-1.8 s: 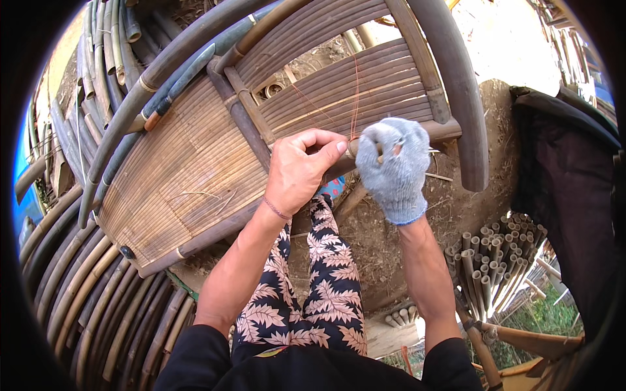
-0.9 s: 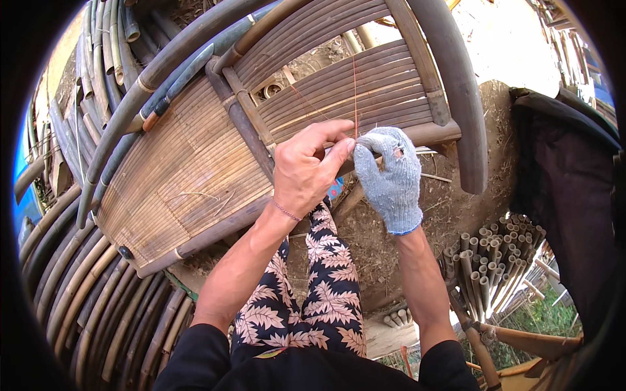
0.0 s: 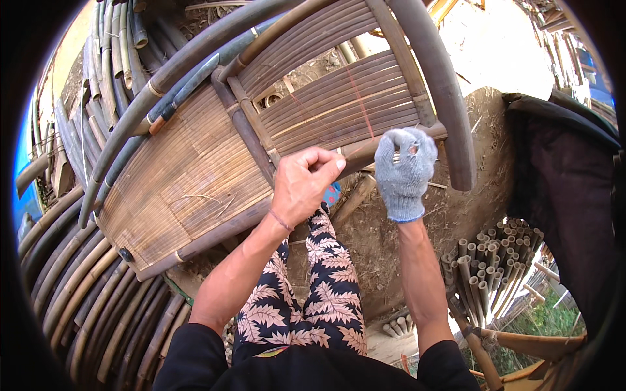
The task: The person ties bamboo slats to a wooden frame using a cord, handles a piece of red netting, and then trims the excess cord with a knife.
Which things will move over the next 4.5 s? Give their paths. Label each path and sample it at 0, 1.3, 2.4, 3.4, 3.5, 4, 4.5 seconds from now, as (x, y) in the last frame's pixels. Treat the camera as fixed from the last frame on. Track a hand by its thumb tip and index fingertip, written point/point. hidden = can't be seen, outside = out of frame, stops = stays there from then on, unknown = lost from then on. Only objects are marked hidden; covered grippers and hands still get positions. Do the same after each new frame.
left hand: (337, 165)/(336, 163) (250, 287)/(257, 274) (280, 296)/(278, 291) unknown
right hand: (384, 142)/(387, 141) (376, 383)/(377, 370) unknown

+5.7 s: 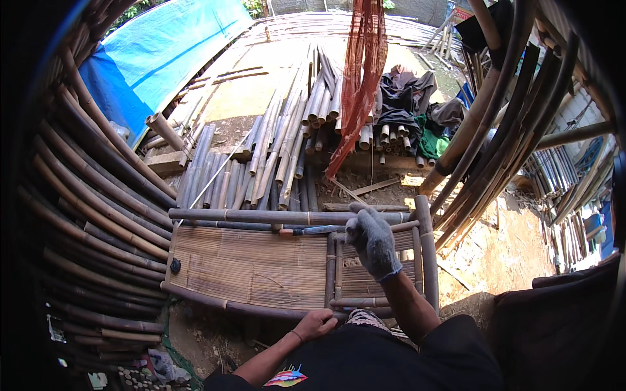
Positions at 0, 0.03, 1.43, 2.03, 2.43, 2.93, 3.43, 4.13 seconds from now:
thin orange cord: (371, 191) (376, 181) (308, 287) (309, 328) (320, 328) (335, 327) (329, 308) (336, 308)
left hand: (331, 319)/(326, 322) (326, 322)/(321, 323) (254, 266)/(271, 278) (300, 315)/(310, 320) (324, 326)/(326, 338) (323, 347)/(329, 348) (322, 293)/(333, 295) (324, 292)/(335, 305)
right hand: (366, 212)/(354, 208) (371, 202)/(361, 197) (366, 306)/(360, 296) (305, 340)/(311, 327) (322, 320)/(321, 323) (362, 291)/(356, 291) (331, 316)/(330, 317) (343, 316)/(333, 309)

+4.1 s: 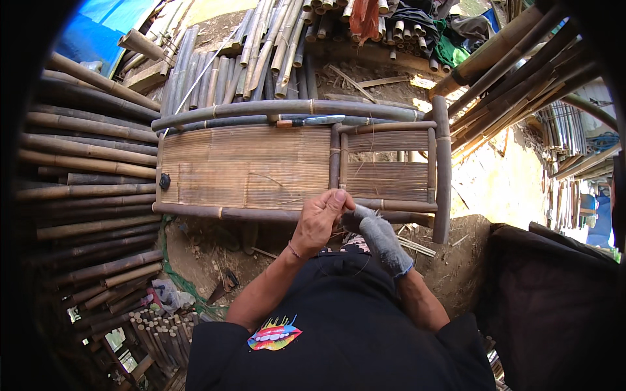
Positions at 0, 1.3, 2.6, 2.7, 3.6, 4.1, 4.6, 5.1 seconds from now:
thin orange cord: (353, 211) (348, 240) (317, 219) (323, 219) (340, 200) (343, 196) (342, 179) (359, 180)
left hand: (340, 191)/(353, 208) (349, 231)/(359, 246) (310, 227)/(314, 232) (319, 224)/(322, 228) (335, 204)/(340, 210) (340, 198)/(344, 203) (341, 178)/(344, 181) (358, 178)/(357, 180)
right hand: (360, 222)/(346, 212) (347, 229)/(343, 208) (379, 186)/(384, 185) (374, 182)/(380, 182) (365, 174)/(368, 173) (370, 177)/(371, 178) (368, 151)/(370, 149) (370, 175)/(360, 161)

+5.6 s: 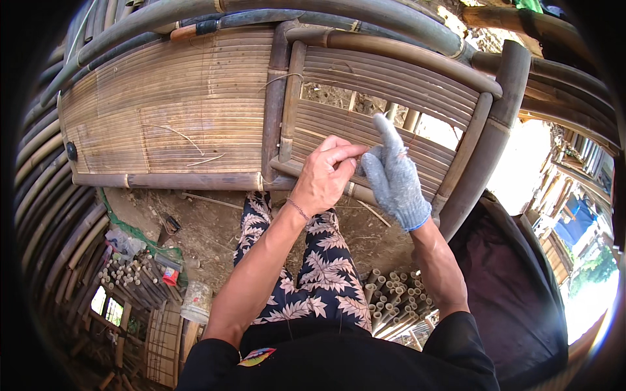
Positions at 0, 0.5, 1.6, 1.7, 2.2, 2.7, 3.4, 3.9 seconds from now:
thin orange cord: (364, 151) (337, 140) (347, 147) (342, 154) (351, 144) (356, 158) (356, 184) (342, 162)
left hand: (359, 159)/(364, 150) (333, 145)/(331, 139) (330, 154)/(330, 154) (334, 153)/(339, 153) (349, 150)/(347, 145) (348, 156)/(349, 153) (357, 212)/(355, 207) (358, 112)/(341, 80)
right hand: (367, 160)/(378, 119) (343, 147)/(341, 134) (367, 142)/(371, 142) (356, 162)/(360, 161) (354, 153)/(355, 141) (369, 156)/(371, 140) (364, 163)/(353, 163) (423, 128)/(439, 108)

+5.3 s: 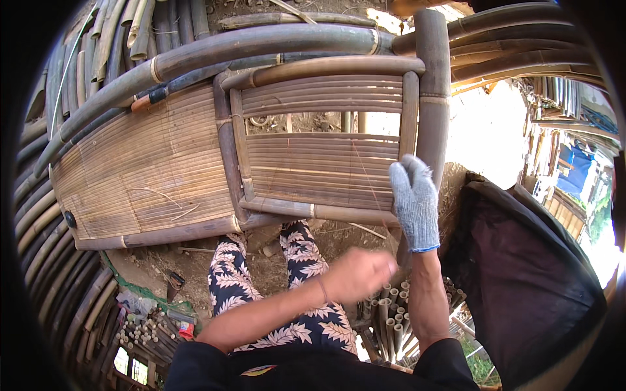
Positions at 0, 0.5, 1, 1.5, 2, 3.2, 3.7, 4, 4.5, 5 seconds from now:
thin orange cord: (375, 195) (422, 134) (350, 135) (361, 178) (427, 219) (368, 159) (386, 170) (348, 190) (335, 115) (304, 130)
left hand: (391, 269)/(390, 269) (333, 113)/(338, 108) (349, 126)/(343, 126) (348, 155)/(348, 161) (349, 128)/(347, 121) (352, 139)/(354, 138) (313, 143)/(300, 136) (321, 194)/(321, 205) (279, 125)/(277, 111) (295, 128)/(298, 130)
right hand: (398, 164)/(401, 158) (503, 163)/(506, 155) (356, 133)/(355, 132) (371, 230)/(371, 224) (499, 331)/(498, 337) (376, 176)/(383, 183) (488, 173)/(485, 174) (405, 179)/(415, 169) (413, 116)/(416, 119) (308, 135)/(310, 135)

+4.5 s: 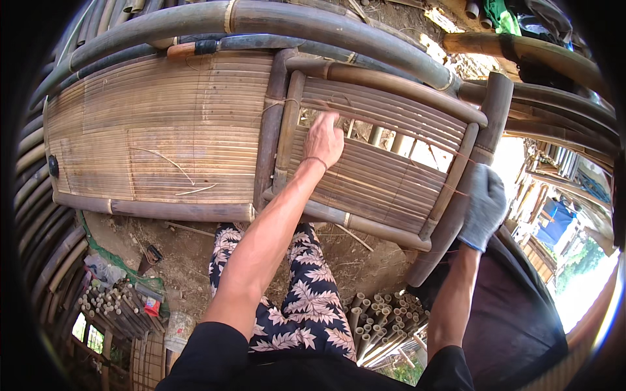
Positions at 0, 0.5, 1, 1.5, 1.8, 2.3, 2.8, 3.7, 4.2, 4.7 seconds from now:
thin orange cord: (411, 142) (349, 136) (346, 166) (364, 208) (372, 209) (349, 153) (382, 162) (385, 165) (431, 165) (355, 128)
left hand: (337, 126)/(336, 111) (344, 133)/(343, 134) (329, 215)/(328, 209) (389, 297)/(380, 292) (381, 270)/(379, 262) (352, 163)/(338, 130) (347, 152)/(335, 117) (346, 133)/(337, 131) (347, 135)/(353, 125) (347, 126)/(347, 126)
right hand: (478, 169)/(476, 170) (352, 142)/(352, 143) (376, 298)/(385, 299) (413, 277)/(405, 280) (357, 145)/(361, 152) (347, 165)/(357, 169) (404, 163)/(406, 155) (428, 158)/(425, 154) (511, 202)/(511, 199) (356, 136)/(356, 137)

